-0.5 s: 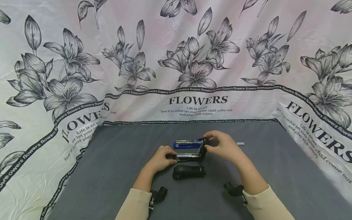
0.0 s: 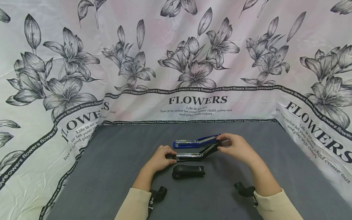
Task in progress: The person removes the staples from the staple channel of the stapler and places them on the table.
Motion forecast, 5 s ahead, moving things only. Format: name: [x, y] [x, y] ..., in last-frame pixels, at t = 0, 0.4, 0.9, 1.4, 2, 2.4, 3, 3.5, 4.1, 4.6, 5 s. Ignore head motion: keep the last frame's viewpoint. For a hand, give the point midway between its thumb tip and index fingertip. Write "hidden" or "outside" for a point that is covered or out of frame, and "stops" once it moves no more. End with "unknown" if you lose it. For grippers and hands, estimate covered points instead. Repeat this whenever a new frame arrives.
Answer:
black stapler: [199, 155] [199, 156] [199, 156] [199, 156] [198, 156] [197, 156] [189, 158] [188, 158] stops
right hand: [219, 143] [225, 148] [226, 149] [222, 141] [211, 141] [203, 144] [194, 151] [194, 157] [193, 157] [191, 152] [190, 152]

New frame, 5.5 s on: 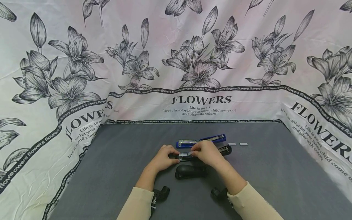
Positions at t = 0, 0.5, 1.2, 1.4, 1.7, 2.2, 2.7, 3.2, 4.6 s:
black stapler: [190, 158] [193, 157] [199, 156] [200, 156] stops
silver strip of staples: [190, 154] [191, 151] [200, 147] [204, 146] [211, 144] [222, 143] [232, 144] [239, 147] [234, 160]
right hand: [194, 151] [196, 149] [206, 145] [209, 144] [216, 143] [227, 142] [237, 144] [243, 147] [239, 159]

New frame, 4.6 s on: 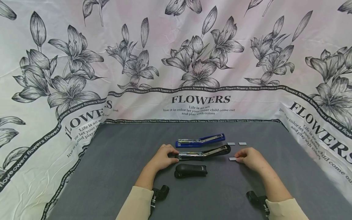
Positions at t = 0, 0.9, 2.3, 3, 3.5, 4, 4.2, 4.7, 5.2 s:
black stapler: [201, 155] [201, 155] [200, 156] [191, 157] [186, 157] [186, 157] [185, 157] [215, 151] [215, 151]
right hand: [238, 158] [238, 149] [204, 139] [191, 151] [190, 156] [189, 154] [188, 153] [185, 151] [184, 152]

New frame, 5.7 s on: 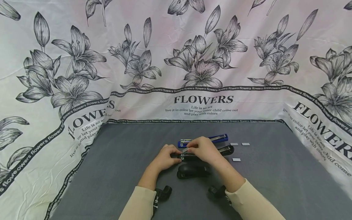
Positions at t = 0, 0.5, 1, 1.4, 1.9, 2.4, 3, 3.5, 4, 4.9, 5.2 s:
black stapler: [193, 157] [197, 157] [201, 156] [203, 156] stops
silver strip of staples: [185, 150] [192, 148] [202, 144] [212, 142] [222, 141] [239, 146] [250, 154] [250, 158] stops
right hand: [190, 148] [197, 146] [208, 143] [217, 141] [227, 141] [245, 146] [255, 153] [256, 157] [254, 158] [241, 146] [228, 142]

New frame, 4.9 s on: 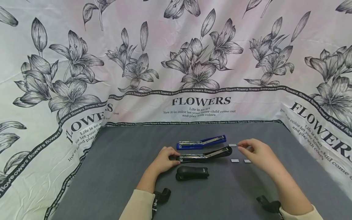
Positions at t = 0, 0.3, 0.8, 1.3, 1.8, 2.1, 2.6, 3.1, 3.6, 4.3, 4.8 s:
black stapler: [202, 156] [202, 157] [199, 157] [191, 157] [208, 155] [206, 155] [203, 156] stops
black stapler: [193, 173] [193, 173] [193, 173] [193, 173] [181, 173] [180, 173] [181, 173] [181, 173] [178, 172] [187, 171] [195, 172]
left hand: [183, 158] [183, 158] [183, 158] [183, 157] [183, 157] [183, 157] [182, 157] [180, 169] [182, 177] stops
right hand: [239, 147] [226, 143] [205, 148] [185, 159] [181, 169] [181, 170] [182, 171] [182, 171] [182, 172] [186, 165] [195, 161]

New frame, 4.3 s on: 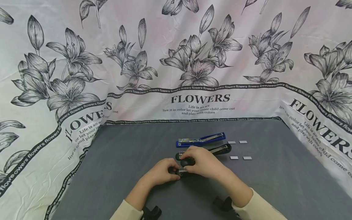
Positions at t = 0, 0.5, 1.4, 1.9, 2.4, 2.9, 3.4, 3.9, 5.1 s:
black stapler: [186, 168] [194, 170] [201, 169] [203, 170] [203, 170] [204, 170] [201, 171] [192, 172] [187, 172]
right hand: [185, 163] [194, 158] [216, 156] [229, 160] [233, 163] [229, 158] [209, 162] [199, 169] [194, 168]

